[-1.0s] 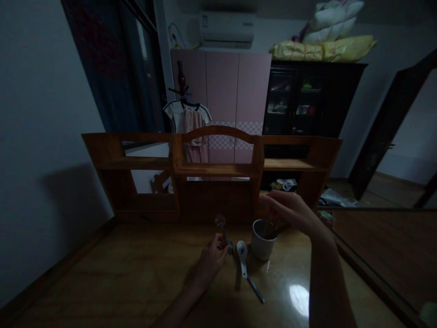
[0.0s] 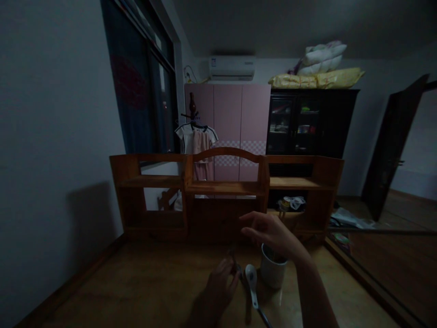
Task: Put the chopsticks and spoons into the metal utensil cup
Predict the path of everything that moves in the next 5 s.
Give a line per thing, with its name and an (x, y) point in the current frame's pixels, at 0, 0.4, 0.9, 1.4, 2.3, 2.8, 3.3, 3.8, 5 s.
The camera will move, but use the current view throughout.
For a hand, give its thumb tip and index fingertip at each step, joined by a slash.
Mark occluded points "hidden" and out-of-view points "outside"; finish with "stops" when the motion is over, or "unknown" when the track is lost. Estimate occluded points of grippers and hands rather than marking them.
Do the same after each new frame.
short metal spoon: (234, 260) (237, 254) (238, 258) (240, 259) (242, 241) (277, 210) (279, 229) (273, 247) hidden
left hand: (237, 272)/(239, 272) (236, 275)/(239, 275) (237, 277)/(239, 279) (241, 277)/(243, 282) (241, 279)/(241, 286) (237, 276)/(240, 279) (241, 282)/(239, 298) stops
right hand: (245, 231)/(242, 222) (243, 234)/(240, 217) (242, 244)/(241, 244) (247, 245)/(242, 249) (252, 225)/(250, 220) (303, 199)/(302, 194) (283, 211)/(282, 208) (273, 228)/(271, 227) (261, 245)/(265, 248)

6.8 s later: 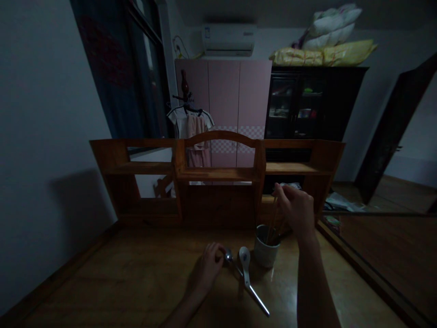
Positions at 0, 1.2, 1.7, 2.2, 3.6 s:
long metal spoon: (246, 282) (247, 286) (246, 286) (245, 287) (244, 295)
left hand: (220, 257)/(226, 254) (220, 258)/(226, 256) (221, 258)/(227, 258) (223, 258)/(228, 261) (236, 275)/(229, 269)

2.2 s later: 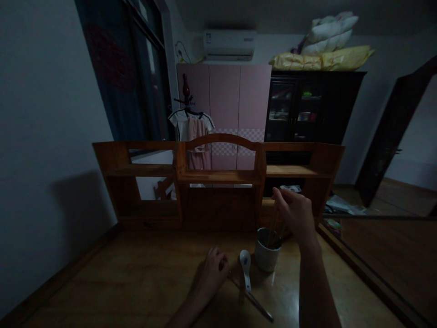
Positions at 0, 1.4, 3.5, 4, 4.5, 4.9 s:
long metal spoon: (246, 292) (244, 300) hidden hidden (221, 230) (290, 212)
left hand: (224, 261)/(228, 265) (237, 279)/(230, 273) (217, 245)/(218, 244) (210, 242)/(210, 240) (208, 240)/(211, 243) (210, 242)/(212, 246)
right hand: (277, 190)/(275, 203) (275, 191)/(275, 204) (211, 228)/(218, 235) (217, 244)/(212, 246) (240, 217)/(240, 220) (309, 199)/(307, 202)

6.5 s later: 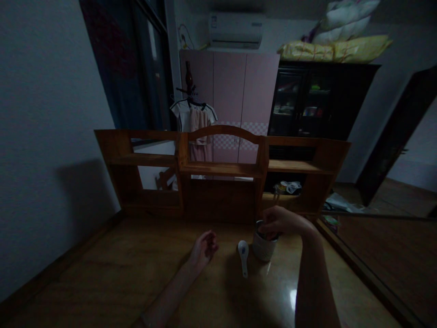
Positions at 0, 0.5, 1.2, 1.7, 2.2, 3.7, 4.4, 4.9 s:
bunch of wooden chopsticks: (277, 201) (277, 201) (277, 201) (277, 201) (273, 213) (278, 213) stops
right hand: (260, 230)/(267, 229) (259, 233)/(262, 239) (262, 237)/(263, 237) (263, 208)/(268, 219) (284, 189)/(281, 198) (291, 185)/(288, 195) stops

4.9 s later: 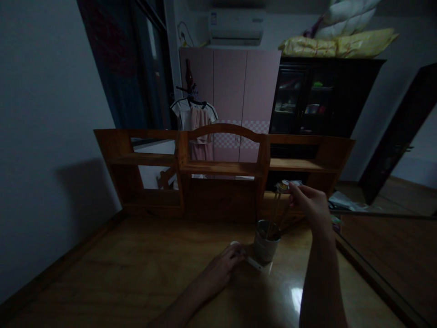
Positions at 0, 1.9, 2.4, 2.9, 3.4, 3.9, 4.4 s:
white ceramic soup spoon: (247, 257) (221, 239) (220, 238) (267, 195) (283, 211) (282, 205) (266, 224)
left hand: (234, 266)/(250, 257) (224, 241)/(217, 238) (210, 227)/(212, 226) unknown
right hand: (292, 185)/(288, 193) (227, 241)/(222, 238) (227, 244)/(223, 236) (267, 190)/(266, 194) (283, 208)/(285, 211) (282, 204)/(288, 212) (265, 224)/(273, 235)

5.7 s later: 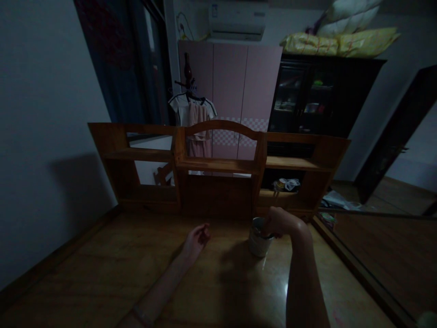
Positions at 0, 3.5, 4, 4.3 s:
left hand: (204, 228)/(207, 226) (212, 225)/(206, 240) (212, 226)/(214, 241) (227, 241)/(222, 227)

